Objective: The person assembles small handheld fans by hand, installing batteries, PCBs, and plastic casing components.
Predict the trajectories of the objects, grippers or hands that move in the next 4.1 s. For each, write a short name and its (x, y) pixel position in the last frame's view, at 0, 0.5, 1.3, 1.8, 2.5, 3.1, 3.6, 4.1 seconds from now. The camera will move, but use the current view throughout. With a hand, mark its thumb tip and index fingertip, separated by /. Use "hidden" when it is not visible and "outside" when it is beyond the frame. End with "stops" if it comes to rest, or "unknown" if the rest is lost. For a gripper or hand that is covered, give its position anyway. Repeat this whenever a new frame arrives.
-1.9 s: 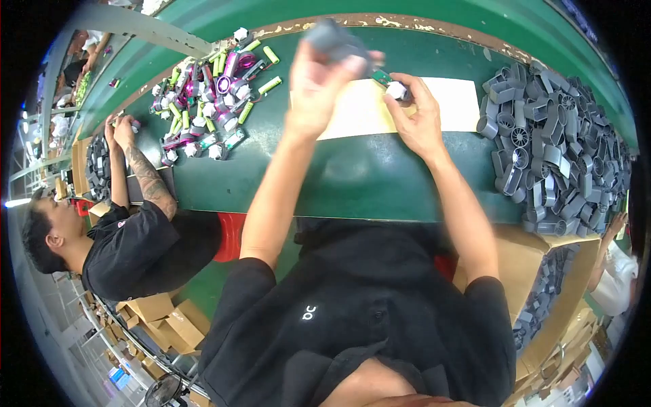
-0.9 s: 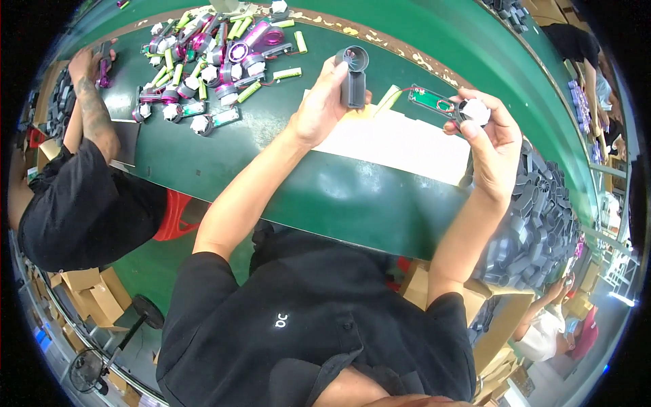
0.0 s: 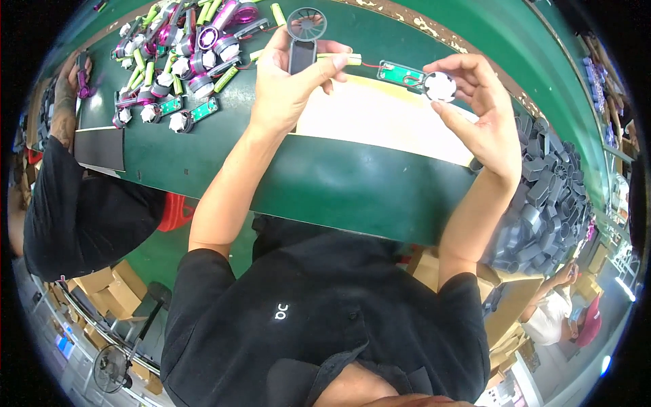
gray plastic fan casing: (304, 40) (330, 49) (344, 59) (343, 56) (359, 61) (358, 68) stops
purple fan cover with motor, PCB and wired battery: (415, 80) (390, 113) (390, 124) (387, 121) (375, 129) (378, 131) (379, 129) (383, 128)
left hand: (345, 60)/(324, 26) (359, 64)/(339, 45) (378, 84)/(358, 50) (371, 75)/(357, 51) (366, 90)/(348, 34) (362, 93)/(342, 29) (360, 107)/(345, 25) (361, 100)/(344, 28)
right hand: (437, 101)/(440, 68) (393, 99)/(391, 76) (382, 82)/(376, 70) (387, 77)/(385, 79) (379, 79)/(379, 81) (376, 82)/(382, 75) (373, 91)/(382, 86) (381, 92)/(381, 89)

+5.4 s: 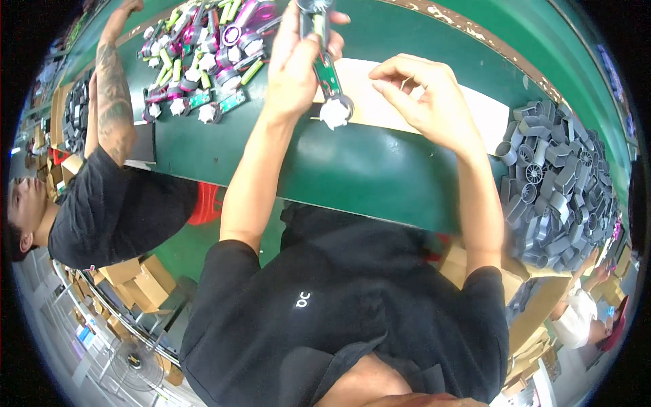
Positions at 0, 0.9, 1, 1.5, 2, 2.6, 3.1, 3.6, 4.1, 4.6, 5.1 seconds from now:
gray plastic fan casing: (314, 16) (299, 21) (299, 23) (328, 23) (366, 46) (343, 35) (377, 59) (386, 63) (392, 68) stops
purple fan cover with motor, PCB and wired battery: (331, 92) (299, 98) (299, 102) (325, 104) (351, 125) (359, 123) (367, 129) (368, 130) (368, 139) stops
small black foam pad: hidden hidden hidden hidden (419, 87) (411, 71) (433, 45) (410, 80) (412, 79) (399, 86) (396, 92)
long pale yellow backing sheet: (407, 102) (407, 102) (407, 102) (421, 98) (430, 115) (418, 99) (412, 79) (423, 90) (418, 85) stops
left hand: (318, 36)/(325, 2) (296, 35)/(301, 2) (297, 39)/(303, 3) (327, 45)/outside (361, 67)/(356, 14) (352, 57)/(331, 2) (372, 80)/(366, 33) (381, 85)/(378, 38) (393, 103)/(379, 42) (389, 107)/(381, 42) (388, 109)/(378, 43)
right hand: (377, 91)/(376, 78) (323, 121)/(318, 111) (321, 121)/(317, 114) (350, 126)/(349, 116) (429, 93)/(431, 82) (423, 75)/(408, 74) (442, 46)/(429, 44) (417, 85)/(421, 77) (418, 82)/(423, 75) (407, 88)/(410, 83) (406, 93)/(409, 86)

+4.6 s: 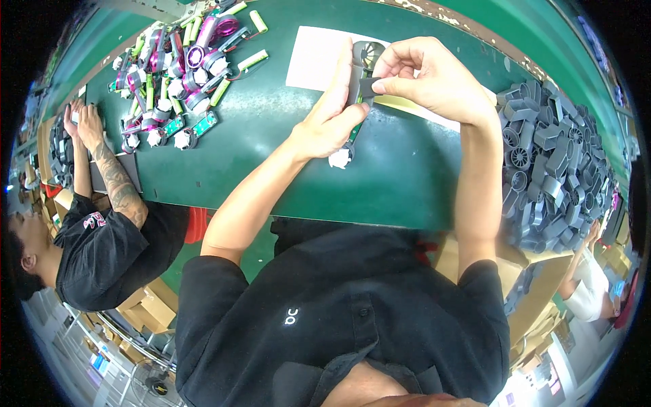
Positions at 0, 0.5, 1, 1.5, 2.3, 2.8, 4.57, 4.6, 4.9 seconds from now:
gray plastic fan casing: (363, 69) (361, 70) (357, 67) (346, 62) (334, 59) (348, 63) (349, 57) stops
small black foam pad: (369, 88) (367, 94) (363, 91) (353, 88) (353, 86) (353, 85) hidden hidden hidden
left hand: (362, 110)/(346, 42) (361, 112)/(344, 44) (362, 107)/(339, 39) (355, 103)/(328, 39) (346, 97)/(324, 45) (354, 96)/(329, 37) (349, 90)/(317, 40) (352, 90)/(320, 40) (354, 90)/(315, 35)
right hand: (377, 89)/(381, 82) (378, 93)/(380, 85) (373, 88)/(375, 82) (358, 81)/(362, 73) (353, 89)/(342, 81) (367, 81)/(361, 69) (355, 81)/(351, 64) (358, 82)/(352, 62) (355, 84)/(349, 68)

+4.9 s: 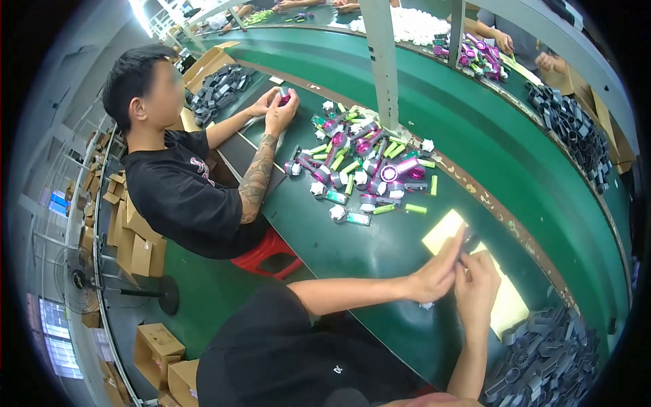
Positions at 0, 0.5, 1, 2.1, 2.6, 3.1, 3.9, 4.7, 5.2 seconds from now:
gray plastic fan casing: (467, 246) (467, 246) (459, 231) (464, 247) (465, 248) (466, 248) (464, 245) stops
purple fan cover with motor, PCB and wired battery: (427, 303) (428, 299) (430, 278) (433, 288) (434, 292) (435, 291) (434, 288) (430, 286) (428, 282)
small black foam pad: hidden hidden (486, 254) (460, 265) (459, 265) (461, 266) (457, 261) (454, 257) (458, 254)
left hand: (455, 268)/(461, 223) (455, 267)/(463, 222) (446, 253)/(456, 204) (444, 275)/(464, 218) (451, 274)/(465, 221) (454, 274)/(466, 220) (454, 271)/(465, 220) (450, 259)/(460, 220) (448, 257)/(463, 219)
right hand: (461, 266)/(465, 255) (461, 263)/(465, 260) (488, 260)/(494, 256) (467, 268)/(469, 268) (466, 269)/(468, 268) (468, 267)/(465, 268) (463, 264)/(461, 267) (461, 255)/(460, 257) (469, 247)/(494, 228)

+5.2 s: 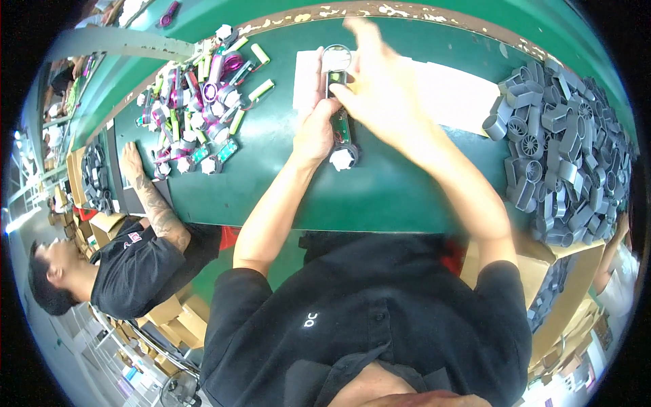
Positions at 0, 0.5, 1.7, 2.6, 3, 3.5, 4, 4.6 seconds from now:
gray plastic fan casing: (337, 73) (339, 75) (270, 66) (311, 66) (326, 72) (328, 72) stops
purple fan cover with motor, PCB and wired battery: (343, 141) (342, 146) (319, 124) (352, 70) (352, 79) (354, 77) stops
small black foam pad: (335, 91) (339, 92) (280, 79) (321, 81) hidden hidden hidden hidden
left hand: (338, 100)/(318, 52) (338, 110)/(314, 52) (263, 102)/(242, 52) (322, 101)/(283, 42) (333, 108)/(302, 47) (339, 110)/(305, 46) (343, 101)/(303, 45) (351, 102)/(334, 54)
right hand: (342, 73)/(348, 29) (351, 82)/(350, 36) (349, 164)/(314, 114) (360, 63)/(351, 37) (355, 65)/(355, 52) (358, 61)/(357, 46) (361, 73)/(356, 46) (356, 76)/(347, 49)

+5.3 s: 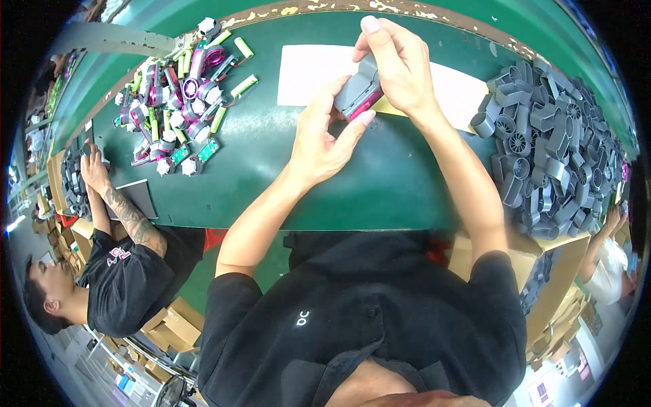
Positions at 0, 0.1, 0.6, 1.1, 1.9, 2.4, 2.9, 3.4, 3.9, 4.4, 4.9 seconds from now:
gray plastic fan casing: (357, 86) (355, 87) (351, 103) (355, 87) (326, 60) (288, 63) (287, 62) (284, 64) (284, 64) (284, 64) outside
purple fan cover with motor, PCB and wired battery: (367, 102) (366, 102) (363, 111) (372, 90) (330, 57) (275, 48) (273, 53) (271, 55) (271, 55) (271, 55) outside
left hand: (369, 118)/(351, 76) (368, 116)/(351, 75) (368, 118)/(358, 84) (370, 113)/(354, 76) (312, 76)/(317, 62) (269, 69)/(291, 51) (280, 65)/(289, 46) (282, 71)/(283, 46) unknown
right hand: (368, 24)/(362, 51) (365, 26)/(360, 52) (346, 42)/(357, 46) (359, 10)/(343, 45) (366, 27)/(339, 48) (329, 54)/(325, 62) (329, 54)/(327, 59) (326, 58)/(329, 63) (327, 61)/(327, 67) (320, 65)/(319, 71) (321, 67)/(329, 78)

